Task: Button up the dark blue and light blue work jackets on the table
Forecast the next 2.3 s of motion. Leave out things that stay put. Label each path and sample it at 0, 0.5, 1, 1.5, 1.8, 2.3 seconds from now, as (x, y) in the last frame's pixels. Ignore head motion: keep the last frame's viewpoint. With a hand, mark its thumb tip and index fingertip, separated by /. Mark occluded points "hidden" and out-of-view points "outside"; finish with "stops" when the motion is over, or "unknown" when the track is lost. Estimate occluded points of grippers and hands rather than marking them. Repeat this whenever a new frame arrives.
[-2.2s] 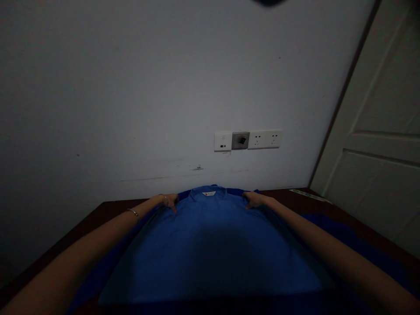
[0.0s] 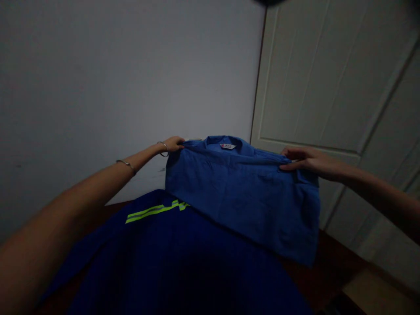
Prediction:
light blue work jacket: (236, 192) (262, 209) (267, 218) (267, 223) stops
left hand: (183, 149)/(184, 148) (220, 156)/(222, 156) (243, 168)/(244, 168) (250, 179)/(251, 181) (248, 177)/(249, 175) (220, 181)/(223, 179)
right hand: (279, 167)/(281, 166) (297, 196)/(298, 194) (310, 209)/(306, 205) (312, 226)/(306, 219) (311, 227)/(307, 219) (265, 203)/(262, 199)

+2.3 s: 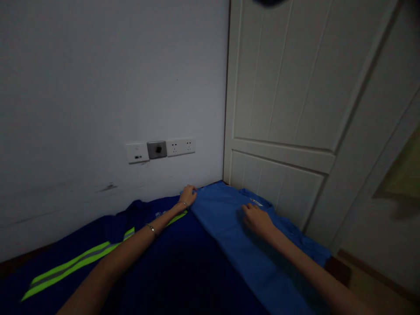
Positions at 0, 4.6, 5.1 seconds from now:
dark blue work jacket with reflective stripes: (164, 271) outside outside
left hand: (194, 193)/(197, 191) (152, 244)/(157, 228) outside
right hand: (248, 217)/(244, 212) (248, 200)/(243, 193) (222, 215)/(215, 203)

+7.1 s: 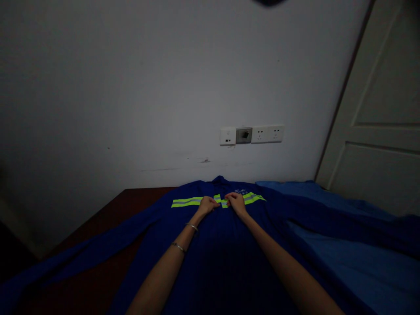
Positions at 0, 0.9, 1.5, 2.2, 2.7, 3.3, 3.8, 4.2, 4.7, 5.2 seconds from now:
left hand: (220, 205)/(217, 206) (210, 197)/(209, 198) (211, 198)/(210, 199) (216, 202)/(218, 203) (216, 202)/(219, 201) (217, 208)/(221, 206) stops
right hand: (229, 197)/(225, 197) (218, 208)/(220, 206) (219, 206)/(220, 208) (228, 199)/(227, 197) (230, 195)/(228, 193) (218, 206)/(222, 203) (229, 203)/(226, 200) (228, 203)/(224, 200) (227, 203)/(222, 201) (225, 204)/(221, 202)

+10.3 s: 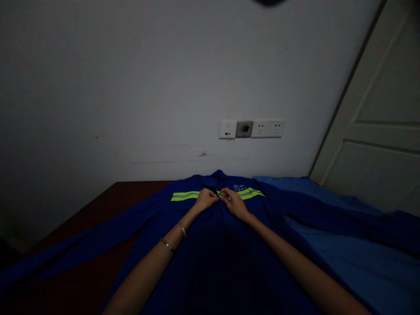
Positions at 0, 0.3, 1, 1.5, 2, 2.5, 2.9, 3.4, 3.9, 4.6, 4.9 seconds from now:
dark blue work jacket with reflective stripes: (220, 247) (220, 248) (221, 247) (223, 250) (221, 259) (217, 258) (218, 252) (218, 250) stops
left hand: (218, 199)/(217, 201) (216, 200)/(216, 201) (215, 200)/(215, 201) (201, 193)/(200, 195) (221, 276)/(227, 250) (208, 275)/(220, 252) (193, 238)/(203, 235) (186, 210)/(189, 210) (191, 212)/(191, 209) (191, 210)/(191, 212) (190, 207)/(190, 208)
right hand: (224, 199)/(220, 194) (223, 199)/(221, 195) (224, 201)/(225, 194) (224, 201)/(225, 198) (222, 205)/(219, 205) (192, 216)/(187, 211) (197, 206)/(191, 204) (198, 201)/(195, 198) stops

